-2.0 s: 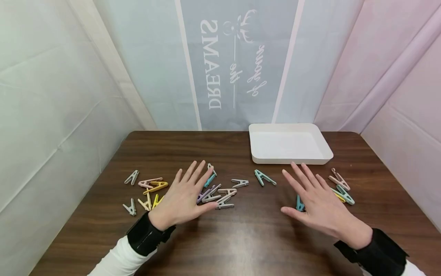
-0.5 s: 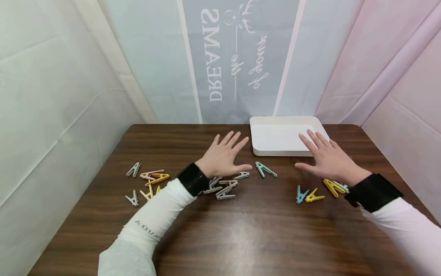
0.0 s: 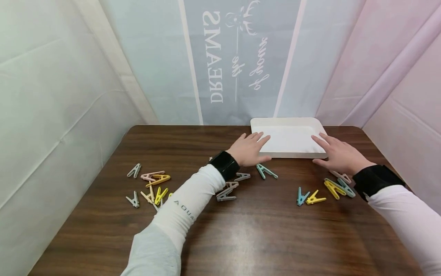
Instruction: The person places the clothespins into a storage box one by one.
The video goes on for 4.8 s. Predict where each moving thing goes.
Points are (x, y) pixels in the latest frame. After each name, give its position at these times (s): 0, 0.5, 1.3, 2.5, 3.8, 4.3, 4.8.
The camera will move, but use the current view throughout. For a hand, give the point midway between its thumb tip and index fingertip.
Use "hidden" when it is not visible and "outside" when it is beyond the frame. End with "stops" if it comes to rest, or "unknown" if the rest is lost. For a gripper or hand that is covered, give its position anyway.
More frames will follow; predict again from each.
white plastic storage tray: (290, 138) (291, 138) (289, 139) (259, 146) (248, 152) stops
left hand: (274, 148) (274, 154) (264, 156) (233, 163) (219, 172) (219, 152) (213, 149)
right hand: (318, 149) (328, 153) (327, 159) (295, 168) (304, 148) (335, 152) (336, 157)

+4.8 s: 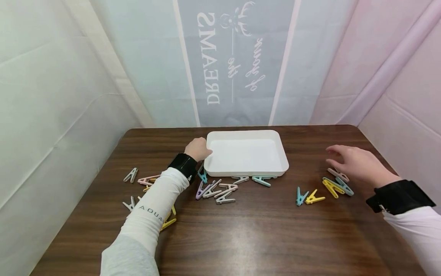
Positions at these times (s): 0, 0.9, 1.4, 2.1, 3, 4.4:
pale pink clothespin: (338, 174) (334, 164) (335, 164) (306, 138) (264, 156) (271, 166)
right hand: (333, 157) (340, 169) (341, 172) (312, 143) (272, 162) (281, 155)

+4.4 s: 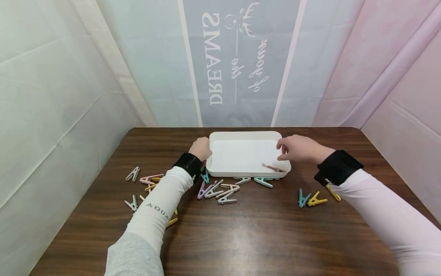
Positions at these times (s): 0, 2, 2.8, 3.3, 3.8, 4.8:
mint green clothespin: hidden (348, 193) (346, 189) (345, 187) (339, 172) (277, 153)
right hand: (283, 157) (342, 185) unknown

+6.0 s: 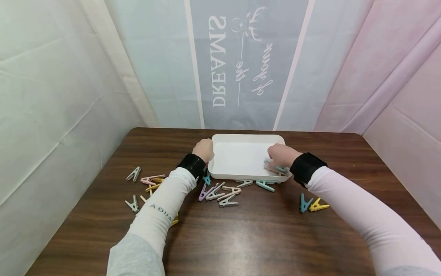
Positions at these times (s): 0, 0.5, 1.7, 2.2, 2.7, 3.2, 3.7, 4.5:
right hand: (275, 165) (275, 167) (293, 151) (321, 155) (347, 190) (354, 213) stops

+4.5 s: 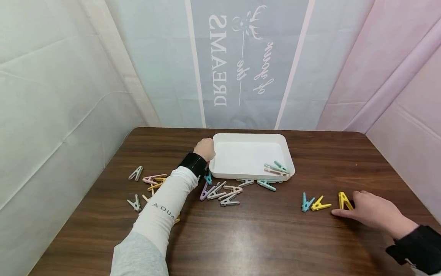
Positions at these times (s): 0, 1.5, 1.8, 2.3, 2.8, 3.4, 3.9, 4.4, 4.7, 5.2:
yellow clothespin: (345, 201) hidden (330, 160) (287, 147) (272, 149) (275, 154) (275, 159) stops

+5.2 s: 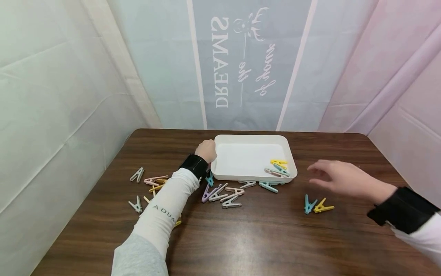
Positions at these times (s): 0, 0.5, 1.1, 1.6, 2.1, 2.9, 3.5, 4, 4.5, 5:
yellow clothespin: (322, 206) (322, 206) (322, 206) (322, 207) (322, 207) (295, 162) (277, 152) (278, 157) stops
right hand: (314, 178) (333, 207) (329, 211) (331, 212) (334, 213) (305, 168) (287, 155) (288, 158) (288, 158) (293, 149)

